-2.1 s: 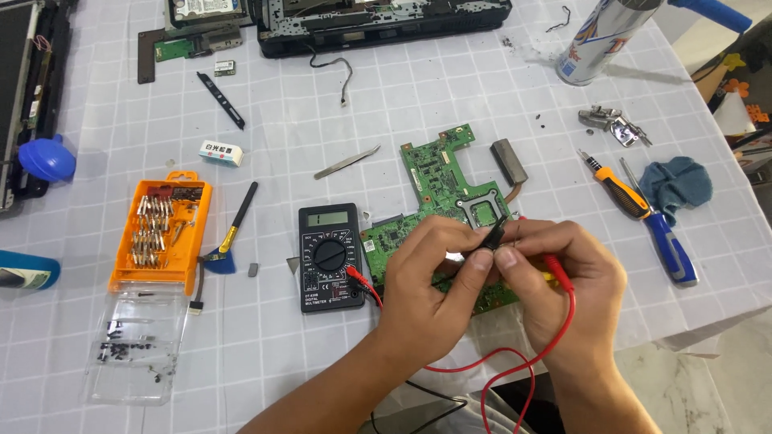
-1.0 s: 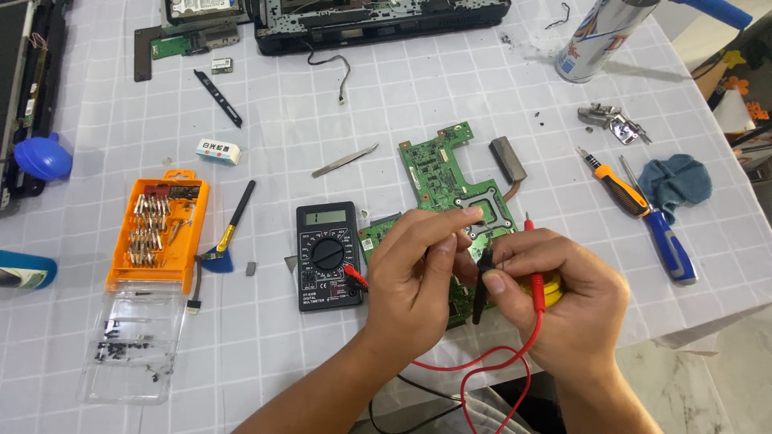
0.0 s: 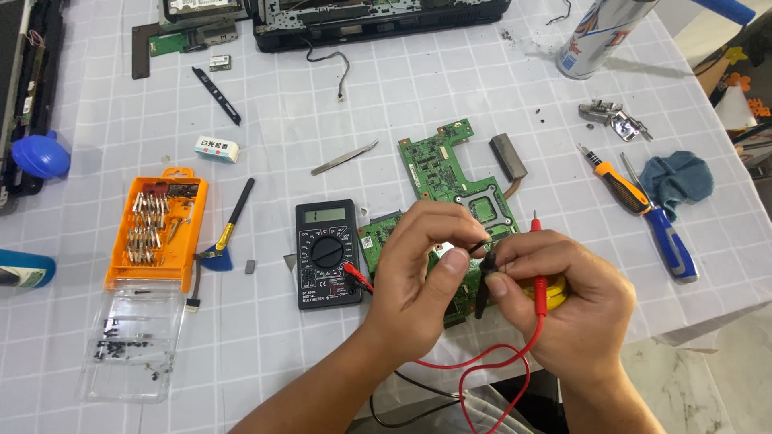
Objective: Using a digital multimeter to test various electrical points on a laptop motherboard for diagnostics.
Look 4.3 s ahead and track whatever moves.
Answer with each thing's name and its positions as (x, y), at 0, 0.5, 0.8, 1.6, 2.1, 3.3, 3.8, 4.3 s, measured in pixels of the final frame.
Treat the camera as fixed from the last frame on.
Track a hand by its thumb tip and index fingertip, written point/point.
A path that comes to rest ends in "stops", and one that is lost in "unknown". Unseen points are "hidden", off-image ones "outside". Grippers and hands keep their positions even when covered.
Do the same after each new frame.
red multimeter probe: (540, 285) (541, 287) (538, 285) (541, 285) (576, 299) (577, 315) (581, 316) (609, 285)
black multimeter probe: (484, 280) (489, 279) (490, 268) (477, 271) (459, 298) (490, 305) (499, 309) (467, 301)
yellow solder wire spool: (552, 291) (554, 291) (555, 289) (551, 292) (585, 314) (587, 327) (590, 325) (618, 294)
left hand: (458, 249)/(483, 238) (479, 252)/(488, 248) (479, 257)/(483, 257) (490, 274)/(495, 268) (504, 304)/(508, 296) (512, 302)/(509, 299) (517, 306)/(517, 300) (503, 295)/(503, 292)
right hand: (490, 276)/(511, 282) (493, 283)/(511, 283) (492, 280)/(512, 285) (492, 279)/(510, 282) (528, 307)/(544, 292) (524, 315)/(527, 313) (533, 314)/(532, 320) (566, 275)/(565, 275)

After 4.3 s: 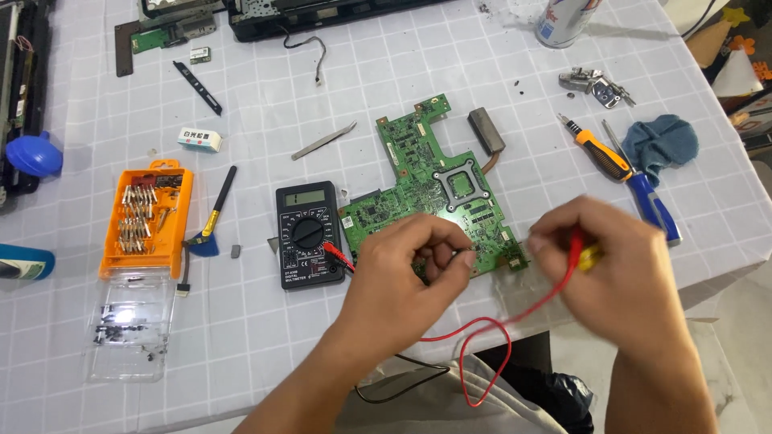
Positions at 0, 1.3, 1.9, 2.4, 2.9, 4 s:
red multimeter probe: (575, 246) (555, 183) (544, 175) stops
black multimeter probe: (434, 268) (420, 253) (430, 271) (454, 231) (462, 225) (466, 212)
yellow solder wire spool: (587, 256) (613, 206) (485, 278) (473, 284) (472, 271) (468, 255)
left hand: (469, 260)/(468, 257) (445, 232)/(443, 230) (457, 236)/(450, 232) (460, 237)/(456, 231) (453, 226)/(448, 225) (474, 257)/(457, 229)
right hand: (537, 241)/(536, 240) (581, 221)/(580, 186) (479, 242)/(479, 267) (469, 248)/(479, 280) (470, 238)/(473, 264) (471, 222)/(465, 247)

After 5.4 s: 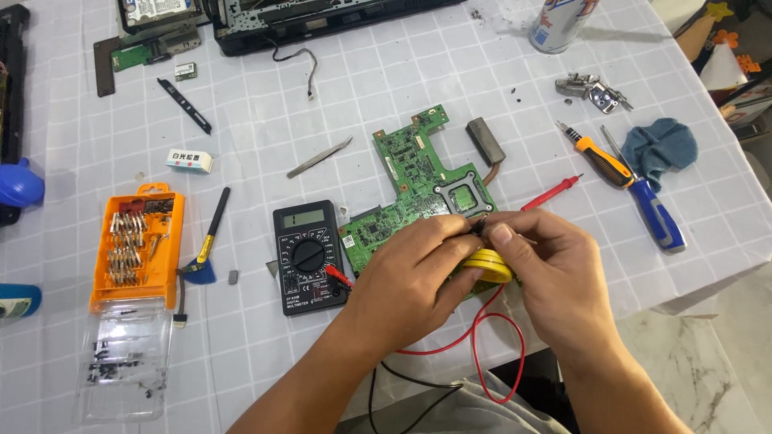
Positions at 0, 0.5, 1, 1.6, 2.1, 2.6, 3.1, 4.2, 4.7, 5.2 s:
black multimeter probe: (475, 224) (477, 231) (479, 232) (478, 233) (477, 237) (476, 239) (475, 241) hidden hidden hidden
yellow solder wire spool: (486, 265) (486, 265) (485, 264) (479, 264) (481, 268) (478, 270) (473, 274) (479, 262) stops
left hand: (477, 265)/(481, 239) (476, 267)/(481, 246) (476, 270)/(480, 246) (471, 266)/(477, 247) (476, 269)/(476, 250) (474, 269)/(474, 253) (497, 294)/(479, 249) (469, 238)/(475, 238) (470, 239)/(474, 240) (468, 245)/(471, 243)
right hand: (495, 230)/(486, 232) (511, 226)/(501, 228) (513, 230)/(533, 230) (486, 246)/(500, 242) (498, 228)/(502, 225) (493, 226)/(493, 228) (495, 229)/(494, 232) (490, 239)/(488, 239) stops

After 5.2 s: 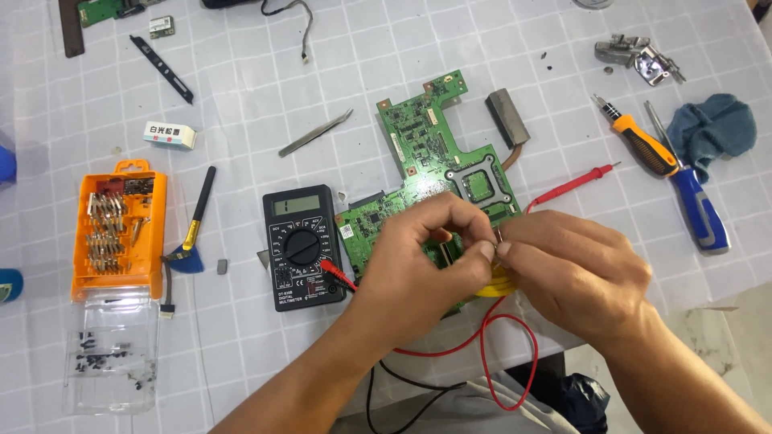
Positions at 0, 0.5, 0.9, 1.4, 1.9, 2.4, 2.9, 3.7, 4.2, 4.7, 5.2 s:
left hand: (482, 251)/(486, 251) (484, 256)/(488, 255) (486, 258)/(490, 255) (488, 258)/(492, 258) (491, 260)/(494, 260) (485, 262)/(493, 265) (486, 268)/(491, 265) (487, 264)/(491, 265) (495, 266)/(495, 263) (501, 265)/(502, 245) (494, 262)/(499, 252)
right hand: (506, 243)/(509, 252) (504, 248)/(510, 257) (507, 245)/(512, 260) (512, 252)/(514, 261) (512, 248)/(520, 263) (507, 257)/(518, 263) (504, 255)/(514, 268) (507, 258)/(516, 268) (515, 254)/(522, 263) (526, 245)/(536, 263) (517, 251)/(531, 263)

